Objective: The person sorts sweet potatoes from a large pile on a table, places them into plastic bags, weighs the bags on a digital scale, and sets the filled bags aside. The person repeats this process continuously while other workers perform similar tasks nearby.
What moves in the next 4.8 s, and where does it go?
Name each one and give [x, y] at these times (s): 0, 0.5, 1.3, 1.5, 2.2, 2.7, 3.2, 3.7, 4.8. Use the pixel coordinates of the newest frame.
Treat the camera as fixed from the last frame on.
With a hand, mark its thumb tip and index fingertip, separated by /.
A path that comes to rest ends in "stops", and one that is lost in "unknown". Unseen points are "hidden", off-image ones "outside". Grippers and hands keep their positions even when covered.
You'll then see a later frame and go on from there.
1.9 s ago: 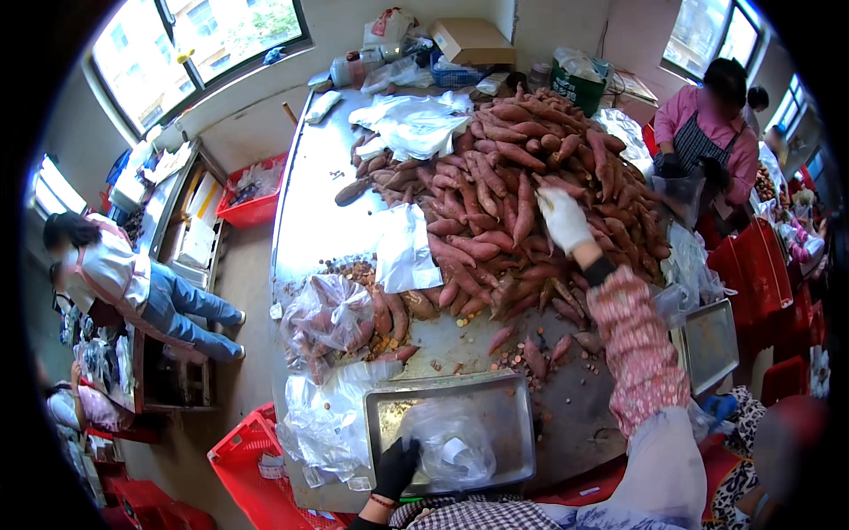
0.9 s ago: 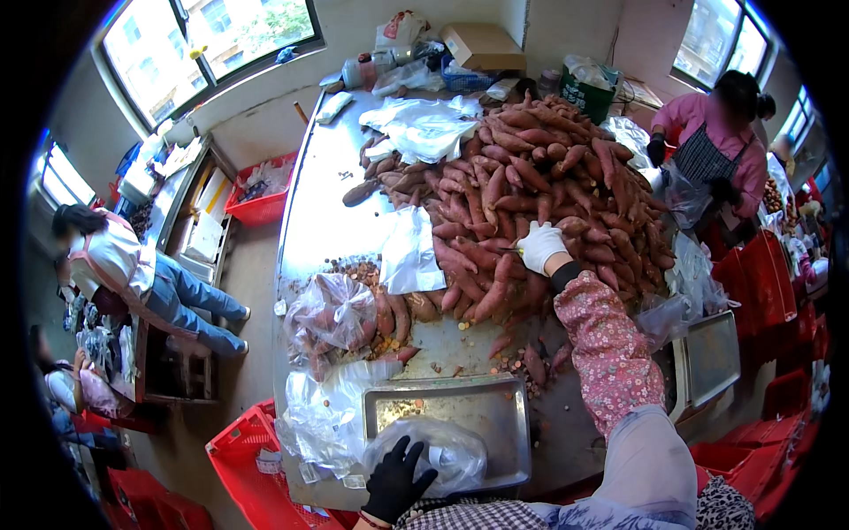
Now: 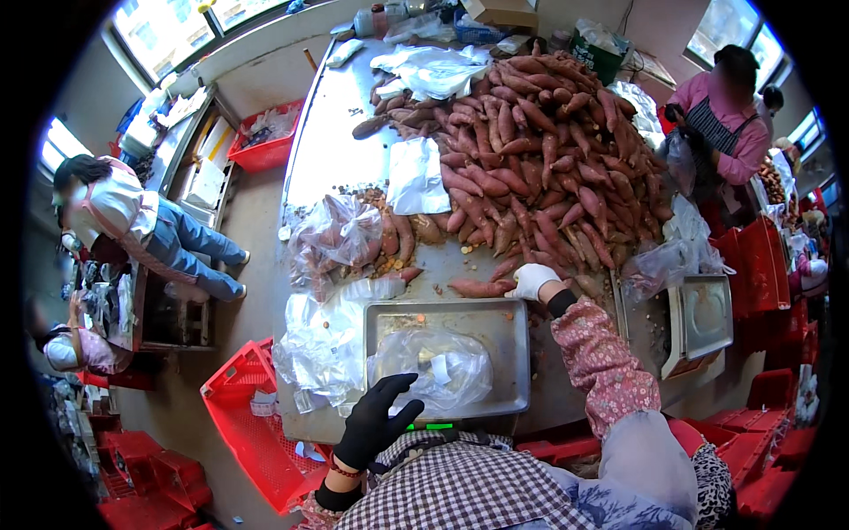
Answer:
small knife with yellow handle: [533, 256] [534, 305] hidden hidden hidden [548, 291] [509, 305] [503, 313] [535, 281]
long sweet potato: [480, 286] [495, 251] [477, 326] [432, 304] [410, 313] [439, 371] [441, 378] stops
sweet potato: hidden hidden hidden hidden [534, 267] [536, 276] [484, 305] [462, 296] [444, 351]
sweet potato: hidden hidden hidden hidden hidden hidden [543, 273] [543, 273] [514, 260]
left hand: [421, 408]/[414, 379] [426, 353]/[427, 330] [490, 344]/[475, 315] [417, 290]/[432, 283] [417, 306]/[417, 284] [445, 371]/[442, 349] [495, 316]/[483, 294] [458, 303]/[470, 292] [436, 310]/[451, 299]
right hand: [508, 290]/[518, 280] [530, 272]/[512, 307] [516, 296]/[513, 287] [515, 301]/[512, 293] [522, 286]/[522, 284] [535, 296]/[538, 289] [514, 308]/[509, 289] [507, 309]/[506, 285] [521, 285]/[519, 293]

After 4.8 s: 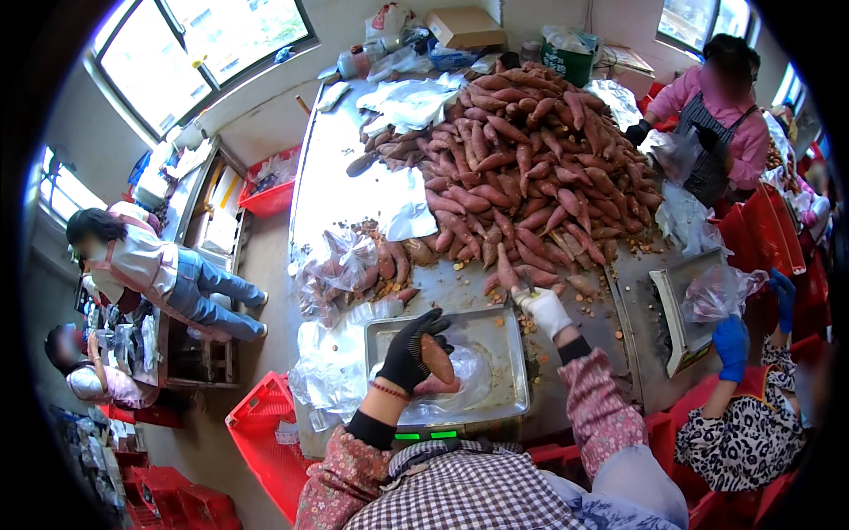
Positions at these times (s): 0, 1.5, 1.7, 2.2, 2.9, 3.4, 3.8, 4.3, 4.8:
small knife with yellow handle: [528, 288] [459, 309] [467, 322] [485, 353] [502, 327] [515, 306] [508, 307] [498, 307] [536, 310]
sweet potato: [505, 269] [446, 312] [429, 317] [432, 331] [437, 350] hidden hidden hidden hidden
sweet potato: hidden [532, 279] [532, 279] [532, 279] [530, 279] [485, 299] [488, 309] [465, 310] [445, 360]
left hand: [428, 320]/[443, 311] [453, 322]/[441, 319] [437, 327]/[428, 322] [466, 372]/[451, 365] [428, 369]/[425, 352] [498, 315]/[484, 306] [500, 322]/[487, 301] [446, 304]/[456, 298] [443, 368]/[444, 346]
right hand: [514, 292]/[515, 301] [472, 306]/[457, 287] [496, 287]/[499, 290] [468, 361]/[469, 358] [535, 290]/[543, 297] [520, 319]/[522, 303] [533, 288]/[534, 281] [494, 308]/[490, 286] [555, 283]/[558, 287]

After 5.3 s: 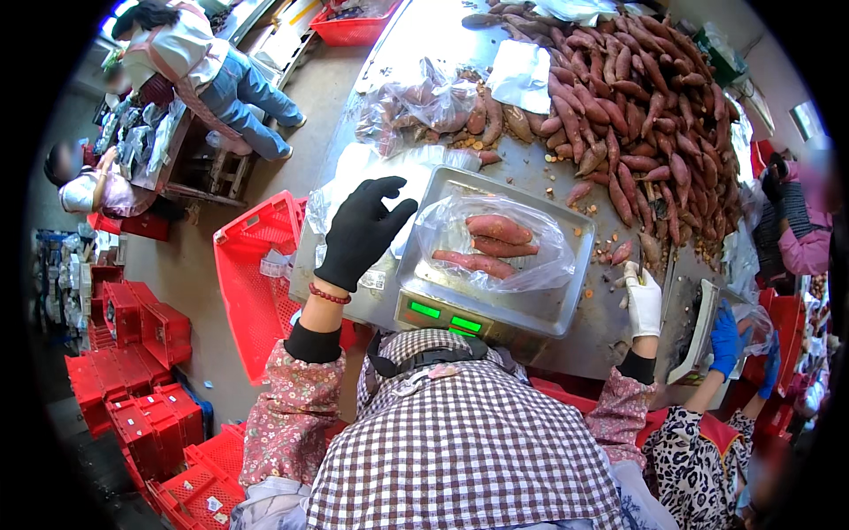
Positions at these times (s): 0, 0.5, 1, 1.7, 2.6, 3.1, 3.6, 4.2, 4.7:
small knife with yellow handle: [639, 265] [645, 228] [625, 244] [596, 266] [609, 227] hidden hidden [635, 243] [621, 231]
clear plastic bag: [494, 246] [494, 246] [494, 246] [494, 246] [494, 246] [510, 252] [509, 240] [488, 243] [511, 239]
long sweet potato: [474, 264] [474, 264] [474, 264] [474, 264] [474, 264] [474, 264] [474, 264] [474, 264] [458, 248]
sweet potato: [620, 201] [620, 201] [612, 199] [586, 225] [571, 203] [510, 232] [512, 248] [501, 246] [506, 240]
left hand: [411, 208]/[402, 184] [403, 214]/[390, 188] [365, 234]/[365, 216] [605, 231]/[597, 219] [568, 204]/[568, 186] [511, 240]/[502, 221] [496, 263]/[504, 233] [422, 210]/[397, 184] [437, 196]/[434, 194]
right hand: [630, 264]/[624, 266] [625, 224]/[627, 221] [612, 218]/[621, 218] [599, 267]/[600, 248] [604, 237]/[619, 208] [535, 282]/[552, 267] [521, 279]/[532, 267] [615, 238]/[624, 239] [591, 233]/[586, 232]

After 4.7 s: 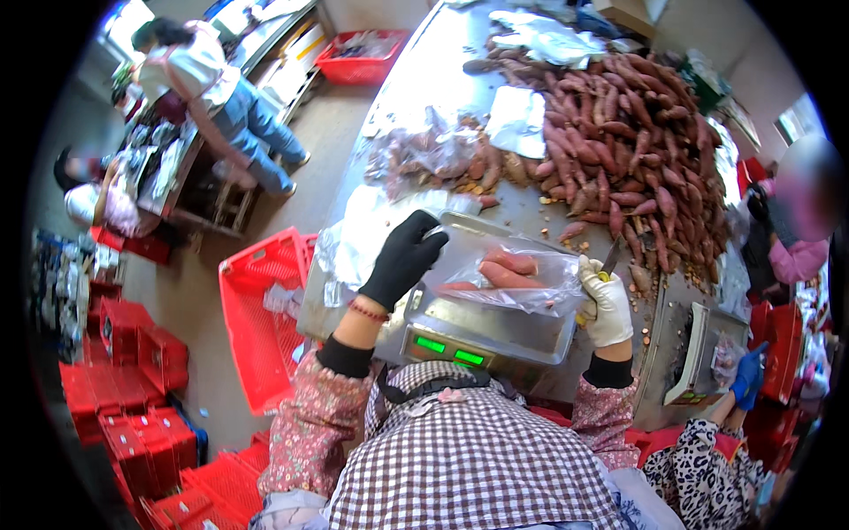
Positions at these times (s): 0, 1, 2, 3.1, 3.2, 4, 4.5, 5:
small knife with yellow handle: [609, 264] [622, 265] [619, 283] [544, 299] [535, 285] [516, 266] [555, 301] [545, 299]
clear plastic bag: [511, 276] [540, 271] [557, 275] [520, 293] [523, 291] [547, 292] [525, 307] [495, 291]
long sweet potato: [462, 286] [508, 293] hidden hidden hidden hidden hidden hidden
sweet potato: [507, 277] [528, 261] hidden hidden hidden hidden hidden hidden
left hand: [444, 238]/[442, 237] [461, 237]/[484, 229] [459, 232]/[488, 224] [488, 301]/[488, 277] [468, 305]/[464, 288] [495, 303]/[512, 256] [507, 290]/[516, 272] [489, 315]/[491, 310]
right hand: [582, 268]/[577, 267] [605, 273]/[601, 272] [602, 286]/[603, 287] [541, 270]/[531, 268] [538, 276]/[523, 270] [504, 267]/[511, 246] [552, 275]/[548, 256] [552, 257]/[534, 251]

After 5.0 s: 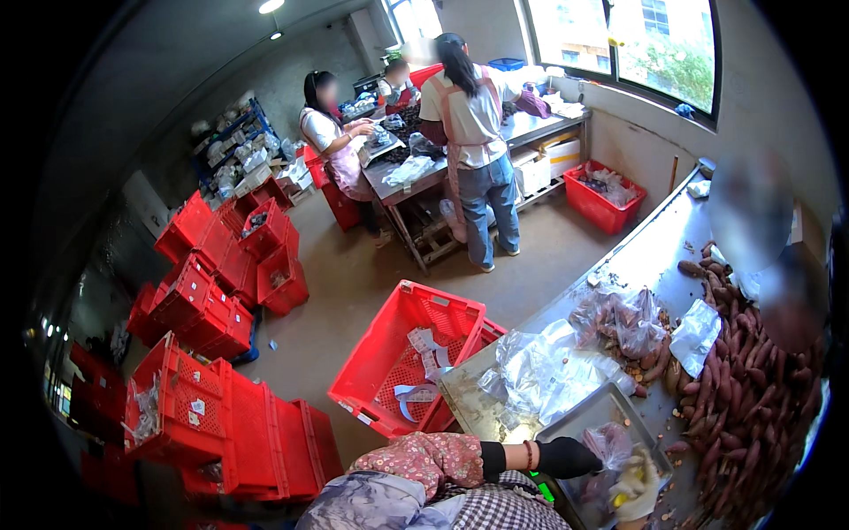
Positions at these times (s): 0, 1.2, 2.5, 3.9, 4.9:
small knife with yellow handle: [629, 484] outside [628, 468] [653, 484] [642, 461]
clear plastic bag: [606, 457] outside outside stops
clear plastic bag: hidden [544, 370] [590, 417] [609, 434] [577, 455]
left hand: [587, 471]/[591, 469] [533, 385]/[531, 374] [587, 485]/[595, 475] [618, 405]/[615, 411] [607, 455]/[623, 442]
right hand: [656, 456]/[648, 445] outside [617, 466]/[606, 465] [666, 476]/[636, 466] [624, 451]/[626, 448]

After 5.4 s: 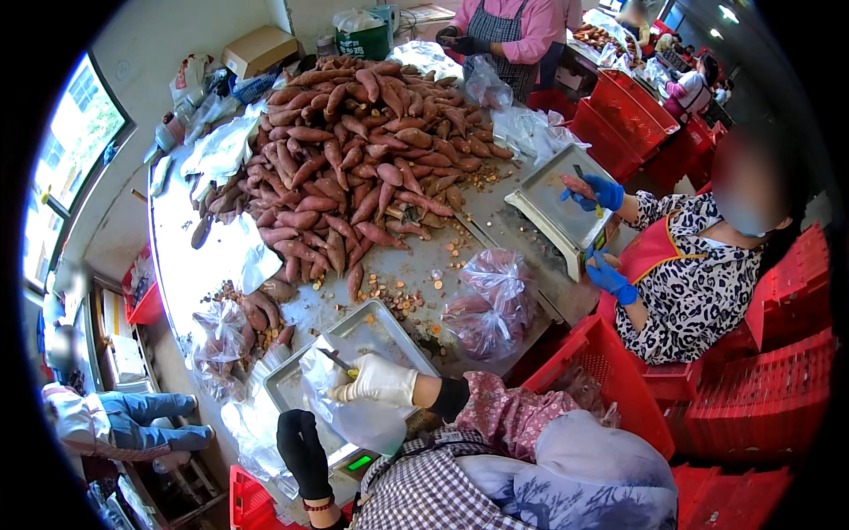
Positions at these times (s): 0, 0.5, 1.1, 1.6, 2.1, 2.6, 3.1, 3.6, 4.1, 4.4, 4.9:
small knife with yellow handle: [341, 364] [352, 369] [318, 378] [327, 376] [344, 365] [357, 362] [385, 320] [379, 319] [411, 331] [372, 398] [339, 216]
clear plastic bag: [350, 404] [354, 404] [345, 413] [342, 411] [363, 408] [352, 401] [335, 399] [358, 397] [358, 399] [357, 388] [348, 400]
left hand: [310, 421]/[307, 421] [331, 410]/[324, 412] [344, 419]/[328, 419] [310, 419]/[307, 423] [352, 412]/[336, 402] [332, 411]/[325, 408] [283, 429]/[271, 428] [328, 449]/[317, 430] [321, 446]/[307, 426] [321, 426]/[323, 412] [280, 453]/[261, 446]
right hand: [329, 397]/[335, 390] [338, 393]/[345, 395] [317, 411]/[316, 397] [316, 404]/[326, 402] [327, 393]/[326, 388] [344, 392]/[347, 389] [381, 328]/[374, 334] [376, 330]/[377, 320] [393, 326]/[393, 331] [371, 402]/[364, 387] [331, 222]/[336, 210]

